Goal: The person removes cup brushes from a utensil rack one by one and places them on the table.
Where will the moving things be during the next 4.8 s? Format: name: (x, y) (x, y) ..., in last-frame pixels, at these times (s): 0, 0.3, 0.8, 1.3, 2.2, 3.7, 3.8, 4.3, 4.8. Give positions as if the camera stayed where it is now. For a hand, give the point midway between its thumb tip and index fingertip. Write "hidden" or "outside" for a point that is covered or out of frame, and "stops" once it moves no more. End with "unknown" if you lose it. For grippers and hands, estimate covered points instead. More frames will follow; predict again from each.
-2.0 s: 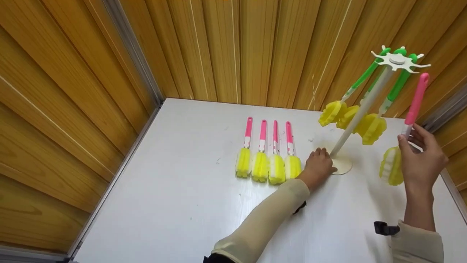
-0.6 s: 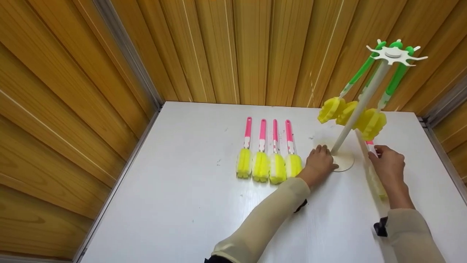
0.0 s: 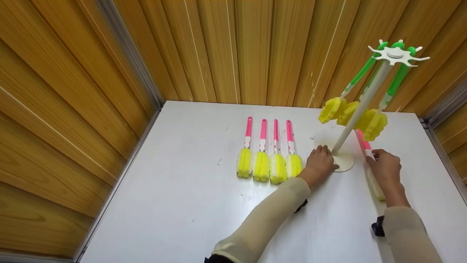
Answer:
right hand: (375, 157) (374, 157) (373, 158) (375, 155) (392, 132) (394, 97) (393, 98) (394, 100) (395, 104)

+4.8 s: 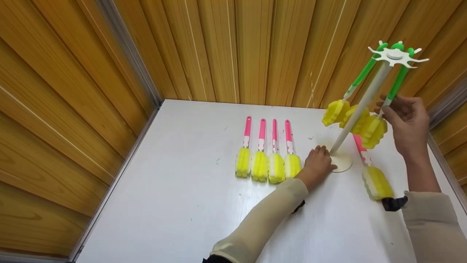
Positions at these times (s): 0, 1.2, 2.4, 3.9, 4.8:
green-handled sponge cup brush: (387, 102) (392, 104) (400, 103) (414, 113) (416, 141)
right hand: (394, 105) (397, 106) (404, 104) (419, 113) (420, 136)

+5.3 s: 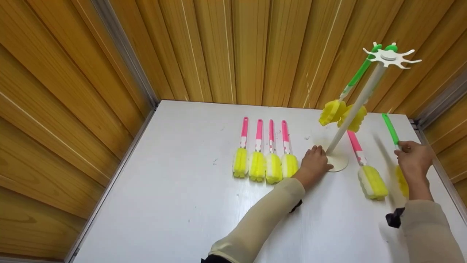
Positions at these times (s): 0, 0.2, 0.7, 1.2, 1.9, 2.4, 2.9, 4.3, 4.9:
green-handled sponge cup brush: (399, 152) (396, 152) (388, 155) (383, 159) (377, 163) (374, 162) (377, 157) (371, 158) (371, 158)
right hand: (403, 148) (399, 149) (392, 152) (387, 155) (380, 157) (377, 157) (382, 152) (378, 153) (376, 126)

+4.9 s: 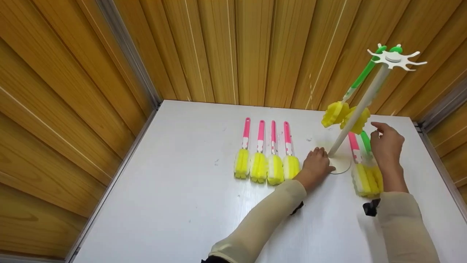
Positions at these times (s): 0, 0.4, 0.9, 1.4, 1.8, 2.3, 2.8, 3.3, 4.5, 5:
green-handled sponge cup brush: (371, 96) (371, 96) (371, 96) (372, 98) (371, 97) (373, 98) (375, 98) (377, 98) (380, 95) (384, 93)
right hand: (379, 128) (379, 112) (378, 101) (376, 96) (375, 96) (377, 96) (380, 96) (381, 97) (386, 95) (390, 94)

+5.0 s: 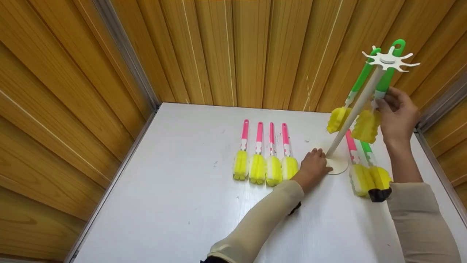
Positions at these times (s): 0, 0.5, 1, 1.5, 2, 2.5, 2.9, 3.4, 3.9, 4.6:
green-handled sponge cup brush: (379, 94) (383, 97) (386, 103) (387, 109) (386, 119) (382, 121) (383, 121) (387, 123) (391, 134) (399, 143)
right hand: (385, 95) (389, 97) (391, 103) (394, 108) (390, 115) (383, 118) (385, 119) (390, 122) (393, 132) (401, 140)

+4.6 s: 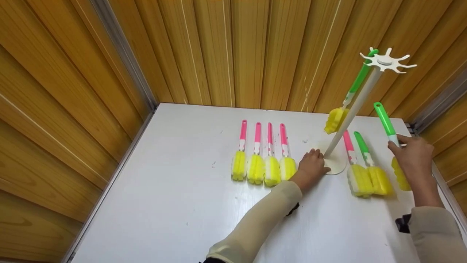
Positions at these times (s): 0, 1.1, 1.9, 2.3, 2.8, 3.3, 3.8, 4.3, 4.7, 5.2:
green-handled sponge cup brush: (396, 144) (394, 161) (389, 162) (382, 163) (389, 159) (386, 157) (385, 157) (381, 161) stops
right hand: (398, 141) (395, 158) (390, 161) (385, 162) (393, 156) (389, 153) (387, 154) (385, 159) stops

